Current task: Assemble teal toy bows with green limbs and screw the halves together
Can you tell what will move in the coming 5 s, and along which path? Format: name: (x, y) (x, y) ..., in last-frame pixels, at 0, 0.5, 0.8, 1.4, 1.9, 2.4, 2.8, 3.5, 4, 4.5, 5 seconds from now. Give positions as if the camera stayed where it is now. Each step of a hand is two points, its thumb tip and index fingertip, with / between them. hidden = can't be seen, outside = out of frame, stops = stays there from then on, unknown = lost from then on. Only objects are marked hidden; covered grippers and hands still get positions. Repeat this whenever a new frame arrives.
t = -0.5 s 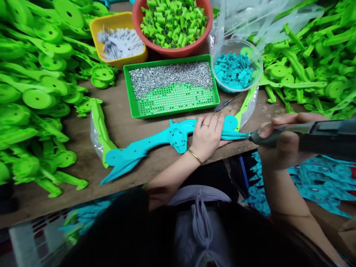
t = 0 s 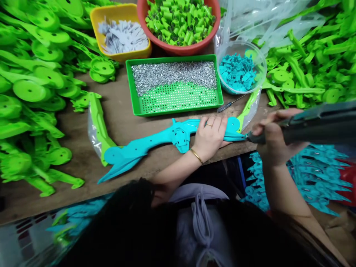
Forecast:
dark grey electric screwdriver: (314, 127) (258, 40) (262, 38) (282, 49) (301, 59) (263, 46) (351, 96) (318, 87) (261, 48) (307, 66) (337, 72)
teal toy bow with green limbs: (180, 136) (170, 137) (171, 138) (170, 137) (169, 138) (170, 139) (165, 141) (165, 141) (165, 145) (158, 147) (158, 146)
left hand: (234, 139)/(225, 117) (221, 145)/(216, 124) (221, 146)/(217, 123) (221, 141)/(217, 123) (223, 146)/(218, 126) (223, 149)/(217, 125) (228, 159)/(229, 133) (232, 154)/(234, 135) (230, 153)/(233, 138) (226, 162)/(228, 143) (226, 163)/(227, 145)
right hand: (266, 123)/(280, 111) (213, 53)/(221, 56) (221, 50)/(230, 42) unknown

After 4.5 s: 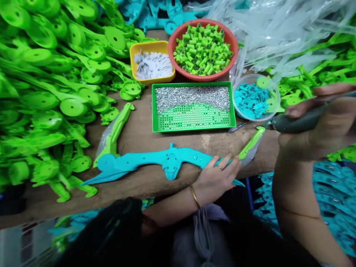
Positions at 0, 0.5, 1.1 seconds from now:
dark grey electric screwdriver: (328, 115) outside (352, 107)
right hand: (332, 100)/(352, 84) (313, 109)/(323, 104) (298, 108)/(298, 103)

